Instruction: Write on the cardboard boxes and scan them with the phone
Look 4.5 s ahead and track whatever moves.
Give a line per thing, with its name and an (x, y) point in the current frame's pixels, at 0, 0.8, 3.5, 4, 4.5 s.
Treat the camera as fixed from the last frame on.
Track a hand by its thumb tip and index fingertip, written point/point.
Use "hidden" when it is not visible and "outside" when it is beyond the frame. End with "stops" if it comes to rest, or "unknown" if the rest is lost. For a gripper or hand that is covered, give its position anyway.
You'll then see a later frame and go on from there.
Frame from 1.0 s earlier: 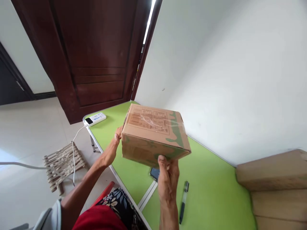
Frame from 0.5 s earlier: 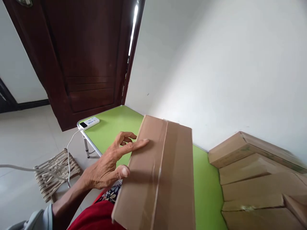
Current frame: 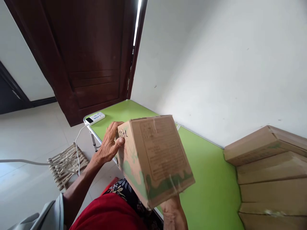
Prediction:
green-printed coconut cardboard box: (153, 160) (138, 151) (142, 206) (142, 220) (138, 215)
left hand: (123, 137)/(125, 129) (114, 128)/(112, 140) (147, 172)/(154, 152) (152, 172)/(158, 166) (142, 165)/(148, 163)
right hand: (174, 171)/(158, 157) (154, 156)/(152, 159) unknown

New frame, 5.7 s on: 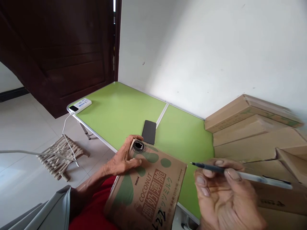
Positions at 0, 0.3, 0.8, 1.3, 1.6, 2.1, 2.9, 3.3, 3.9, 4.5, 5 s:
green-printed coconut cardboard box: (146, 188) (148, 193) (146, 193) (146, 193) (150, 186) (146, 180) (139, 175) (136, 173) (152, 149) (154, 151) (147, 149)
black and clear pen: (241, 175) (205, 188) (180, 182) (194, 183) (234, 163) (171, 145) (169, 141) (168, 139) stops
black smartphone: (149, 132) (149, 132) (149, 132) (149, 132) (149, 132) (149, 132) (148, 128) (146, 128) (283, 125) (157, 141) (178, 152)
left hand: (141, 162)/(143, 141) (144, 169)/(149, 144) (146, 171)/(149, 145) (145, 170)/(149, 146) (143, 167)/(146, 145) (141, 161)/(142, 142) unknown
right hand: (222, 164)/(216, 167) (180, 171)/(176, 162) (158, 170)/(156, 160) (170, 167)/(166, 166) (215, 151)/(208, 152) (171, 149)/(174, 156) (142, 137)/(153, 134) (146, 132)/(152, 134) (249, 143)/(243, 120) (153, 155)/(167, 138) (185, 161)/(186, 147)

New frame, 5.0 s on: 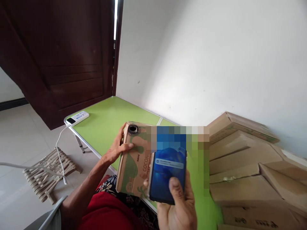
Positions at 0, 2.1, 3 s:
green-printed coconut cardboard box: (139, 163) (132, 121) (146, 100)
black smartphone: (168, 166) (186, 169) (186, 169)
left hand: (132, 143)/(127, 122) (134, 139)/(113, 122) (145, 113)/(137, 107)
right hand: (172, 175)/(176, 162) (126, 144)/(138, 134) (144, 113)/(149, 110)

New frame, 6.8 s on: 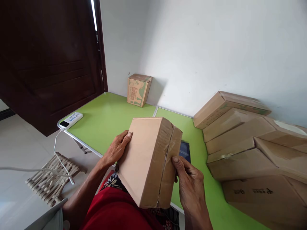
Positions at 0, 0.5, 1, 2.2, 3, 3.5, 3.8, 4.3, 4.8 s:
plain brown cardboard box: (150, 161) (149, 154) (151, 146) (123, 164) (138, 176) (135, 187) (132, 187) (130, 200) (130, 199)
left hand: (132, 132)/(132, 142) (128, 132)/(131, 123) (124, 139)/(130, 125) (100, 135)/(110, 128) (149, 140)/(142, 129) (147, 156)/(140, 145) (146, 159)/(135, 147) (148, 165)/(139, 160) (148, 175)/(138, 157)
right hand: (171, 156)/(170, 169) (172, 148)/(161, 146) unknown

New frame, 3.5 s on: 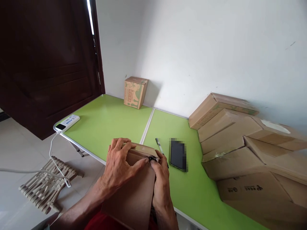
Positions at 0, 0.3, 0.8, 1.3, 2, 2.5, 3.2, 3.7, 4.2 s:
plain brown cardboard box: (132, 188) (129, 189) (127, 201) (127, 200) (127, 203) (127, 203) (127, 203) (127, 201) (125, 198)
black and clear pen: (160, 148) (160, 148) (160, 148) (162, 149) (183, 180) (181, 186) (186, 188) (179, 149) hidden
left hand: (144, 157)/(137, 146) (142, 160)/(132, 148) (145, 166)/(136, 161) (145, 176)/(135, 159) stops
right hand: (153, 157)/(153, 149) (150, 161)/(152, 149) (155, 169)/(153, 159) (163, 156)/(162, 157) (166, 166)/(163, 167) (159, 168)/(157, 169) (162, 173)/(160, 178) (163, 150)/(163, 155) unknown

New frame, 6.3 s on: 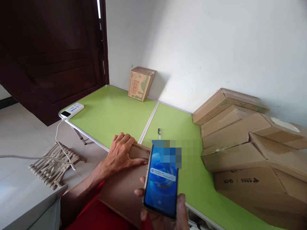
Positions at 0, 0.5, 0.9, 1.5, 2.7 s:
plain brown cardboard box: (126, 184) (128, 184) (128, 181) (127, 176) (130, 109)
black smartphone: (162, 180) (186, 166) (182, 163) (184, 160) (184, 160)
left hand: (145, 158)/(136, 147) (145, 157)/(136, 147) (137, 150)/(133, 135) (109, 145)/(118, 139) (134, 126)/(112, 109)
right hand: (185, 189)/(158, 178) (191, 166)/(187, 171) (189, 169)/(189, 172) (139, 191)/(142, 177) unknown

